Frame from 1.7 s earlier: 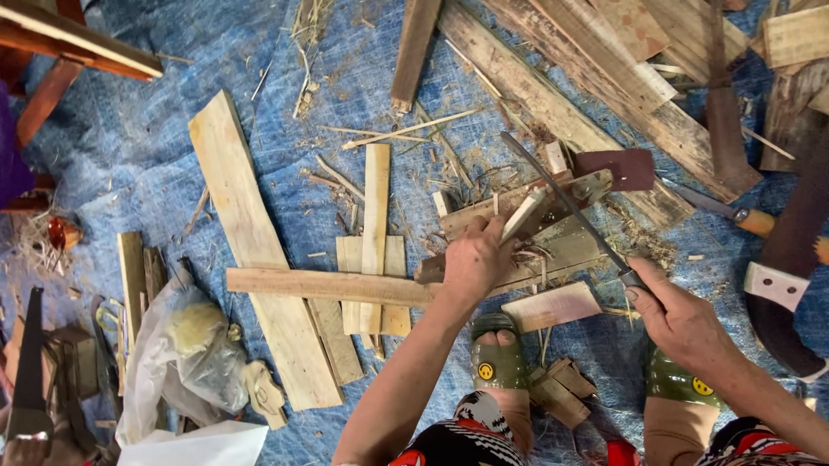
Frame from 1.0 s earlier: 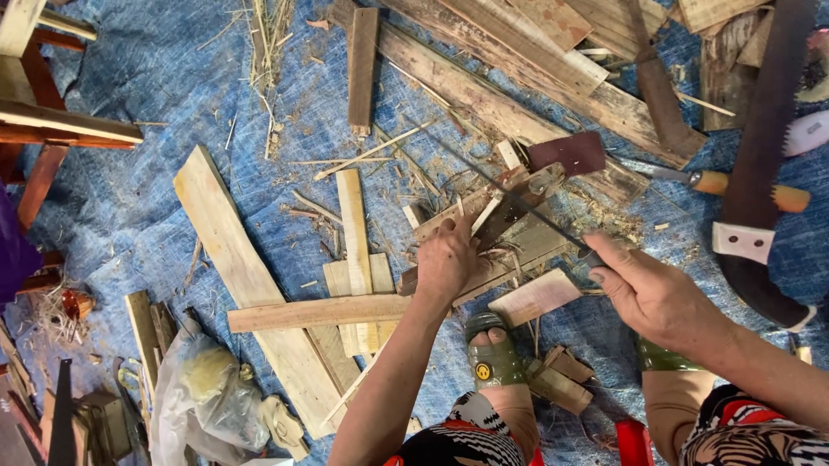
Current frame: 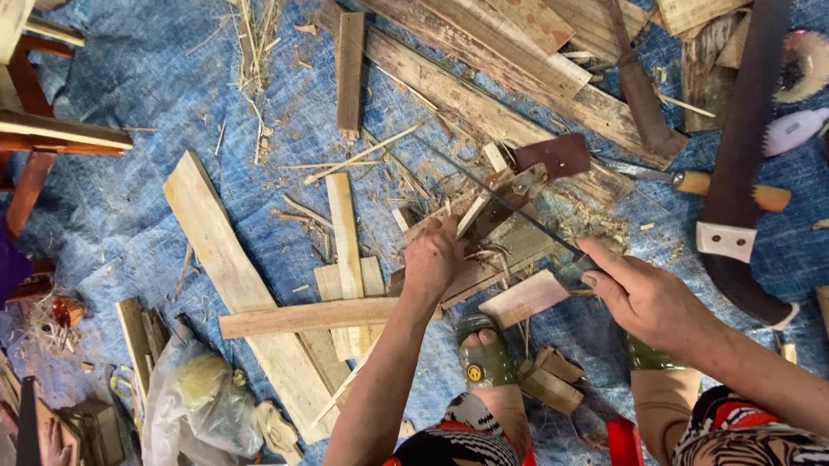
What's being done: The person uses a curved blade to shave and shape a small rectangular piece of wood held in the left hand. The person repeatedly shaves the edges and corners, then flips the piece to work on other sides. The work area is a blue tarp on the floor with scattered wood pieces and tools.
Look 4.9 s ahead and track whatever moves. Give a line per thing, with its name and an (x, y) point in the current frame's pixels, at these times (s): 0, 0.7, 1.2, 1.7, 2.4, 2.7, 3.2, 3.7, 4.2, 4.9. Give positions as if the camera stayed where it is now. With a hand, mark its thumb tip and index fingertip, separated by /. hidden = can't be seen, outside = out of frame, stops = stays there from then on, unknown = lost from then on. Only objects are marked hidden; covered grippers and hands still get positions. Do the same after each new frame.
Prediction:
curved billhook with wooden handle: (557, 238) (549, 228) (541, 228) (543, 229) (556, 225) (553, 230) (548, 237) (550, 233) (542, 236) (547, 224)
right hand: (593, 285)/(581, 231) (587, 271)/(572, 230) (583, 282)/(572, 232) (580, 268)/(569, 228) (593, 254)/(579, 228) (593, 290)/(585, 238) (590, 286)/(577, 238) (588, 275)/(576, 236) (586, 279)/(575, 240) (589, 282)/(582, 232)

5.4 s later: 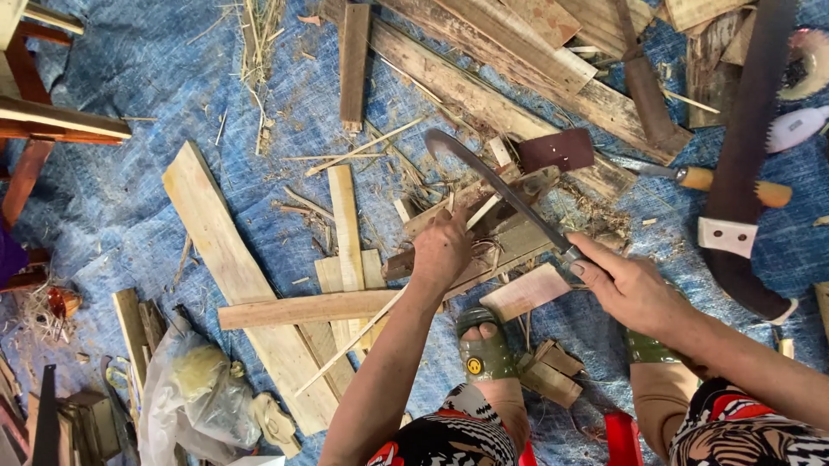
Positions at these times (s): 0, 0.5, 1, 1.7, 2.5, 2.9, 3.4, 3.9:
left hand: (465, 232)/(464, 218) (472, 240)/(464, 219) (469, 237)/(465, 223) (456, 234)/(466, 213) (468, 239)/(466, 221) (466, 236)/(463, 216) (447, 224)/(461, 216) (471, 238)/(468, 219)

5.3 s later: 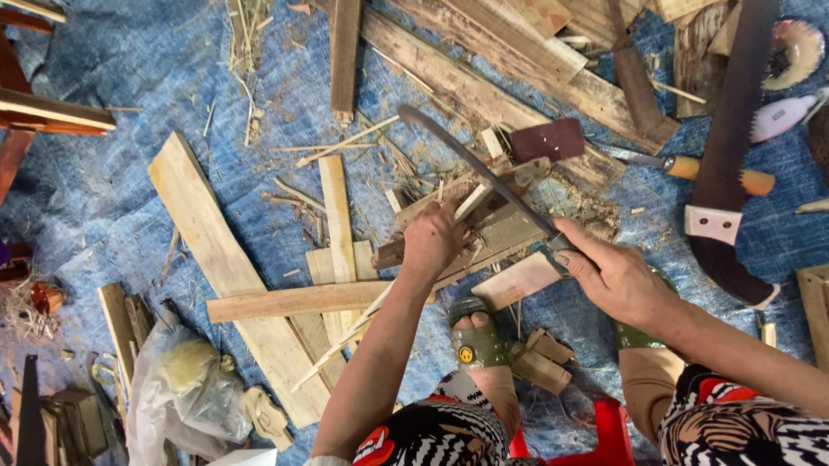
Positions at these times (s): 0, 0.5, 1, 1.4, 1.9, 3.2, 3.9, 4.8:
small pale notched wooden slat: (417, 258) (418, 260) (417, 259) (415, 256) (417, 255) (416, 258) (414, 265) (415, 275)
left hand: (460, 230)/(458, 212) (460, 232)/(458, 211) (460, 232)/(458, 212) (462, 233)/(460, 213) (460, 234)/(458, 214) (459, 234)/(455, 209) (465, 234)/(442, 197) (468, 238)/(437, 194)
right hand: (570, 260)/(561, 220) (569, 258)/(559, 224) (567, 262)/(559, 228) (575, 253)/(565, 234) (566, 261)/(556, 228) (571, 251)/(565, 228) (570, 268)/(564, 228) (571, 271)/(559, 241)

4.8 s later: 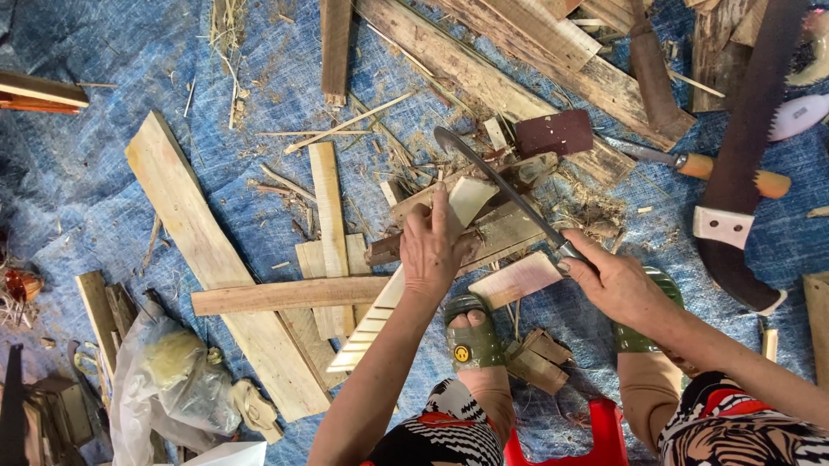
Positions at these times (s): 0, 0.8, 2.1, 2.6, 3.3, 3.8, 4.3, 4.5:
curved billhook with wooden handle: (541, 224) (554, 220) (552, 215) (553, 222) hidden hidden (712, 322) (645, 354)
small pale notched wooden slat: (412, 269) (417, 265) (412, 265) (414, 265) (400, 288) (246, 283) (163, 289) (166, 335)
left hand: (468, 231)/(437, 184) (454, 223)/(449, 205) (474, 210)/(471, 188) (481, 207)/(472, 189) (439, 271)/(432, 249) (161, 235)/(139, 220) (58, 254)/(39, 228) (122, 304)/(92, 308)
right hand: (574, 268)/(563, 237) (584, 275)/(580, 229) stops

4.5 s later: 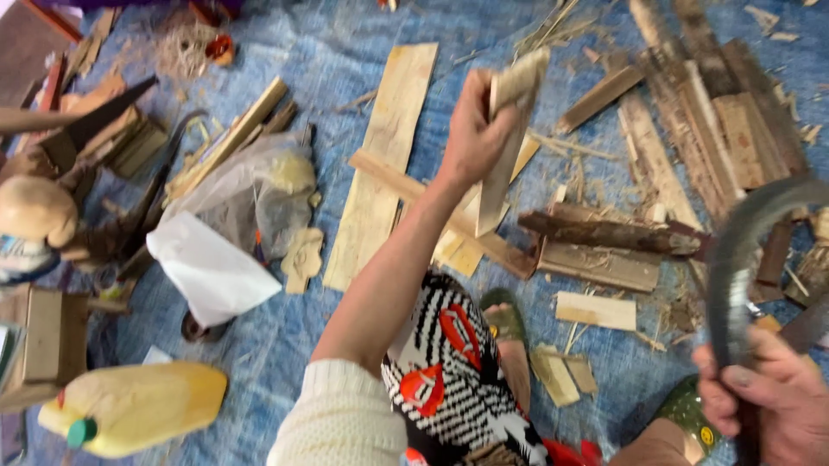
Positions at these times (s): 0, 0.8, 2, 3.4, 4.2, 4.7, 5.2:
curved billhook with wooden handle: (729, 317) (615, 297) (636, 248) (632, 220) (638, 225) (654, 216) (685, 215)
small pale notched wooden slat: (505, 136) (552, 242) (556, 221) (544, 206) (551, 211) (544, 206) (582, 206)
left hand: (512, 107)/(506, 99) (613, 260)/(640, 213) (640, 217)/(656, 176) (621, 167)/(614, 154) (629, 178)/(621, 163) (652, 192)/(629, 147) (610, 163)/(615, 145)
right hand: (727, 376)/(723, 357) (614, 318)/(658, 226) (624, 251)/(648, 191) (618, 220)/(630, 181) (627, 223)/(637, 195) (648, 228)/(644, 181) (691, 191)/(649, 160)

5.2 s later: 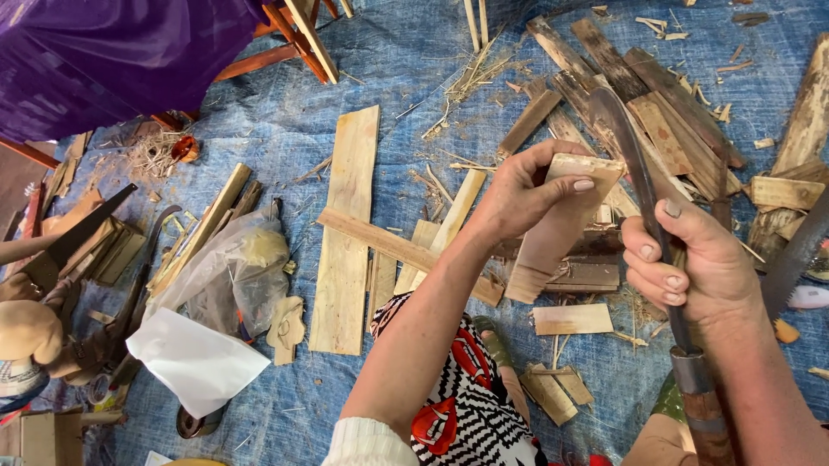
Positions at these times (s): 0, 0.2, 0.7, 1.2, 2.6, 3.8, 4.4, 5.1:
curved billhook with wooden handle: (655, 233) (656, 235) (650, 237) (649, 238) (679, 252) (587, 308) (632, 299) (605, 306)
small pale notched wooden slat: (560, 223) (569, 224) (569, 221) (571, 221) (545, 220) (574, 248) (574, 260) (570, 258)
left hand: (585, 180)/(589, 162) (583, 181)/(585, 165) (587, 186)/(585, 166) (589, 187)/(585, 169) (545, 182)/(538, 169) (610, 252)/(628, 222) (625, 262)/(624, 260) (621, 262)/(624, 242)
right hand: (659, 210)/(619, 179) (655, 213)/(623, 157) (651, 216)/(616, 162) (651, 215)/(618, 159) (668, 235)/(662, 234) (592, 318)/(641, 230) (630, 308)/(657, 244) (620, 318)/(655, 237)

